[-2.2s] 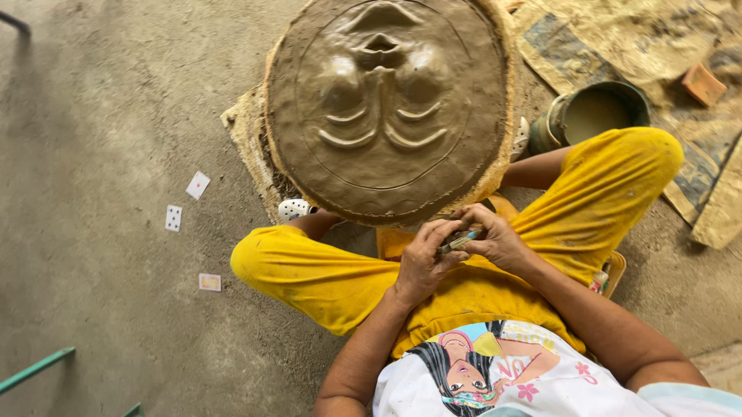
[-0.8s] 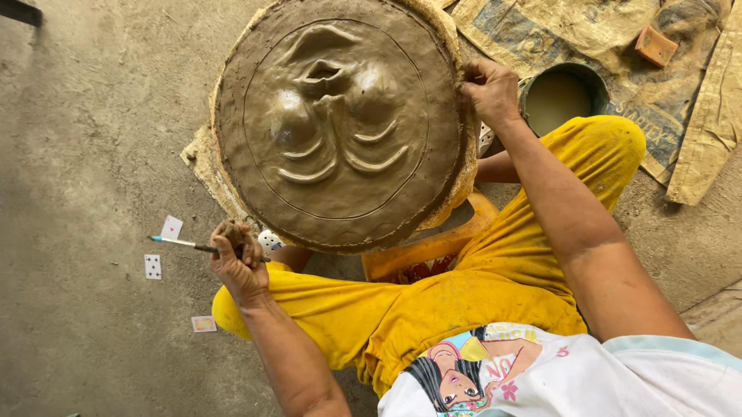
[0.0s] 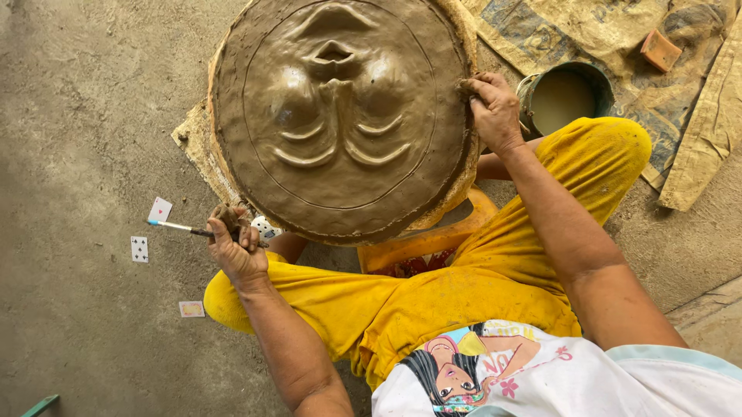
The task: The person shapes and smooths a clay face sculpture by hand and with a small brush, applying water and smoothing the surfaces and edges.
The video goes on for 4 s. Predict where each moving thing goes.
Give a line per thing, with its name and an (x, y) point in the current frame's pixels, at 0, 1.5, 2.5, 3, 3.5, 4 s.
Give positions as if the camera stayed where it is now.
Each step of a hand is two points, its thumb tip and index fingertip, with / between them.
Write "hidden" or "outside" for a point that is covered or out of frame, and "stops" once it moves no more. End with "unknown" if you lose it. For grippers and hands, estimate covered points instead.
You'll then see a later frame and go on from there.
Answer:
round clay face sculpture: (339, 104) (342, 108) (344, 107) (355, 106) stops
small brush with blue tip: (185, 228) (202, 232) (202, 233) (205, 239) stops
small lump of clay: (233, 219) (240, 225) (236, 223) (241, 231) stops
left hand: (210, 221)/(222, 207) (224, 222)/(232, 213) (224, 221)/(233, 213) (225, 225)/(235, 224) (223, 226)/(234, 219) (221, 227)/(246, 224)
right hand: (473, 99)/(463, 84) (412, 196)/(442, 154) (385, 196)/(383, 165) (363, 222)/(351, 189) (352, 247)/(332, 211) (395, 196)/(385, 150)

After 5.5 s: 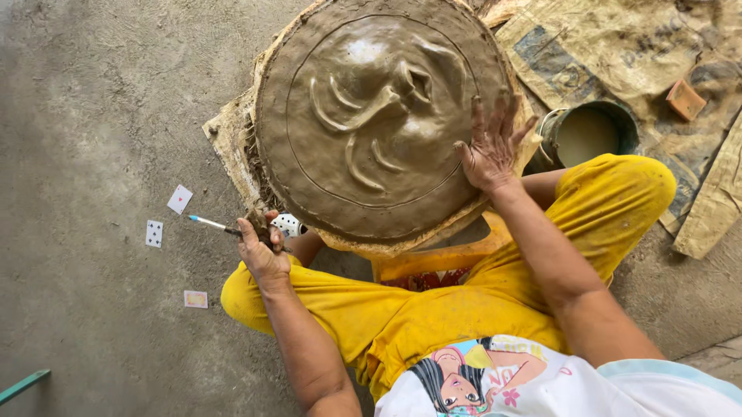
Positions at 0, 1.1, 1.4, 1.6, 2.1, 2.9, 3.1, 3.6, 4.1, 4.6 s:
small brush with blue tip: (223, 227) (225, 222) (225, 224) (223, 220) (223, 225) (223, 224) (222, 227) (237, 213) (257, 202) (276, 205)
small lump of clay: (259, 224) (259, 217) (260, 221) (258, 218) (258, 220) (258, 219) (259, 222) (270, 211) (289, 203) (306, 209)
left hand: (237, 218)/(259, 215) (242, 212)/(260, 208) (238, 211)/(259, 209) (240, 212)/(259, 210) (240, 216)/(259, 215) (238, 216)/(259, 212) (238, 212)/(257, 207) (250, 205)/(268, 199) (277, 206)/(295, 197) (294, 207)/(310, 201)
right hand: (458, 136)/(478, 94) (437, 190)/(453, 143) (439, 197)/(456, 151) (438, 188)/(453, 142) (443, 197)/(458, 150) (429, 207)/(441, 158) (433, 201)/(444, 154) (430, 208)/(442, 162) (431, 200)/(444, 153) (426, 216)/(436, 170)

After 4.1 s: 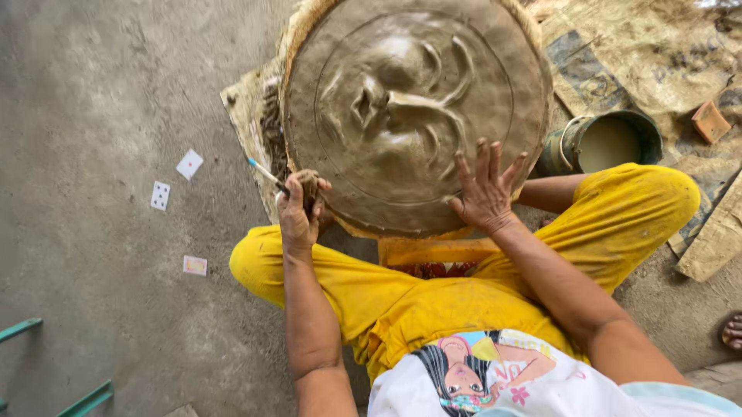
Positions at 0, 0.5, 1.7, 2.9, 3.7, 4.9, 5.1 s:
small brush with blue tip: (275, 180) (292, 185) (279, 187) (271, 189) stops
small lump of clay: (306, 184) (322, 192) (311, 193) (304, 193) stops
left hand: (294, 185)/(312, 179) (310, 189)/(326, 184) (297, 185)/(314, 177) (288, 188)/(307, 180) stops
right hand: (445, 195)/(462, 150) (439, 210)/(454, 164) (437, 212)/(450, 167) (448, 201)/(467, 156) (449, 195)/(463, 152) (425, 212)/(430, 170) (435, 200)/(440, 159)

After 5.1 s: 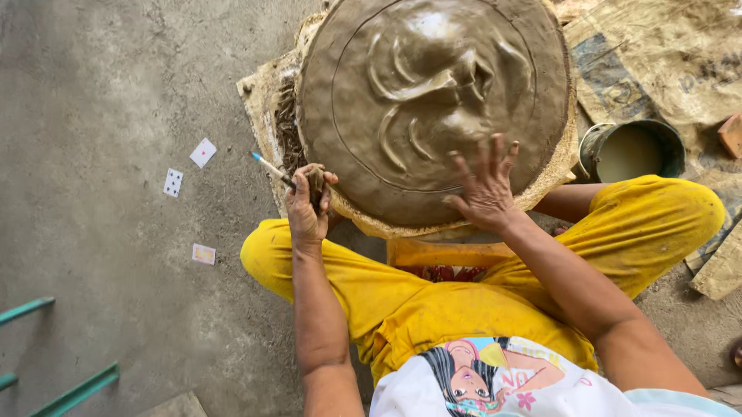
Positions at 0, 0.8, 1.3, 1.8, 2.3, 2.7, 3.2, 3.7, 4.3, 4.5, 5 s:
round clay face sculpture: (434, 89) (427, 91) (426, 96) (423, 101) (418, 102) (428, 103) (417, 101) (419, 112) (417, 107) stops
small brush with blue tip: (281, 175) (270, 175) (270, 175) (270, 175) (270, 174) (249, 140) (252, 151) (259, 163) (266, 183) (271, 193) (287, 211)
small lump of clay: (313, 181) (304, 180) (305, 178) (305, 178) (304, 178) (281, 146) (281, 154) (286, 165) (293, 182) (295, 187) (312, 204)
left hand: (297, 173)/(318, 168) (287, 174)/(307, 165) (288, 173)/(308, 165) (287, 171)/(307, 166) (286, 172)/(306, 167) (262, 135)/(282, 141) (264, 147)/(287, 147) (270, 157)/(293, 159) (277, 172)/(298, 173) (281, 183)/(301, 185) (297, 198)/(315, 195)
right hand: (449, 195)/(458, 154) (527, 189)/(529, 177) (542, 177)/(545, 165) (552, 147)/(550, 136) (540, 160)/(541, 148) (550, 166)/(553, 149) (546, 160)/(544, 142) (537, 179)/(539, 163) (532, 181)/(534, 169) (531, 183)/(532, 170) (526, 189)/(529, 181)

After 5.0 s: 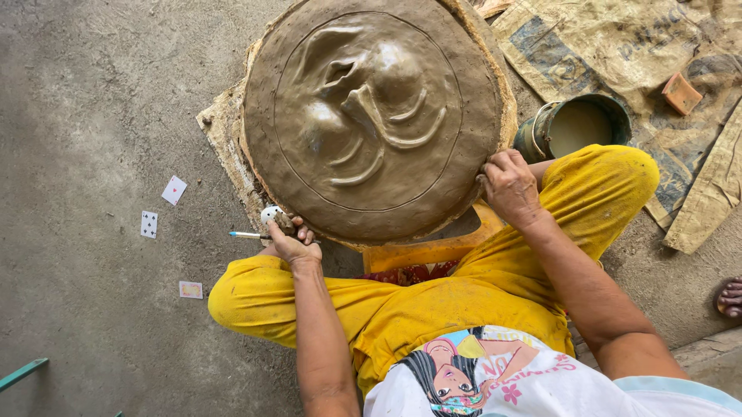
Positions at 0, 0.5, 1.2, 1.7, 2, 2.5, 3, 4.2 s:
small brush with blue tip: (259, 235) (212, 210) (240, 218) (260, 240) (240, 237) (218, 168) (226, 188) (234, 184)
small lump of clay: (283, 224) (236, 198) (259, 204) (279, 223) (265, 220) (249, 178) (256, 195) (260, 193)
left hand: (266, 220)/(284, 214) (216, 197)/(239, 193) (246, 208)/(267, 205) (265, 226)/(287, 221) (248, 222)/(266, 218) (231, 163)/(250, 171) (241, 184)/(260, 189) (247, 184)/(254, 188)
right hand: (486, 175)/(487, 167) (517, 91)/(505, 88) (503, 144)/(502, 131) (498, 159)/(496, 141) (502, 154)/(501, 134) (511, 138)/(509, 119) (505, 153)/(501, 135) (501, 156)/(500, 136)

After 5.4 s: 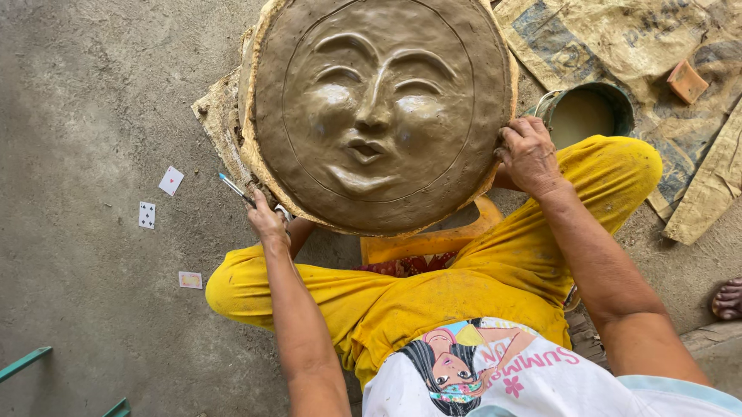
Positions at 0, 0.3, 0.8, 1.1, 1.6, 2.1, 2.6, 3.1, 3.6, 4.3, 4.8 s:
small brush with blue tip: (242, 193) (253, 201) (216, 203) (212, 161) (228, 178) (207, 176) (232, 94) (207, 116) (216, 124) (217, 128) (218, 130)
small lump of clay: hidden hidden hidden hidden hidden (244, 182) (259, 109) (255, 122) stops
left hand: (254, 190)/(266, 197) (264, 198)/(276, 206) (229, 197)/(245, 197) (221, 154)/(236, 162) (242, 173)/(241, 177) (221, 173)/(235, 171) (254, 99)/(247, 118) (224, 112)/(229, 122) (229, 114)/(240, 134) (230, 122)/(241, 141) (229, 126)/(241, 146)
right hand: (501, 151)/(502, 131) (499, 155)/(500, 135) (501, 162)/(502, 140) (506, 153)/(504, 130) (503, 145)/(503, 124) (507, 148)/(507, 128) (510, 147)/(509, 124) (508, 147)/(505, 125) (503, 140)/(501, 121) (496, 142)/(501, 119) (504, 133)/(500, 87)

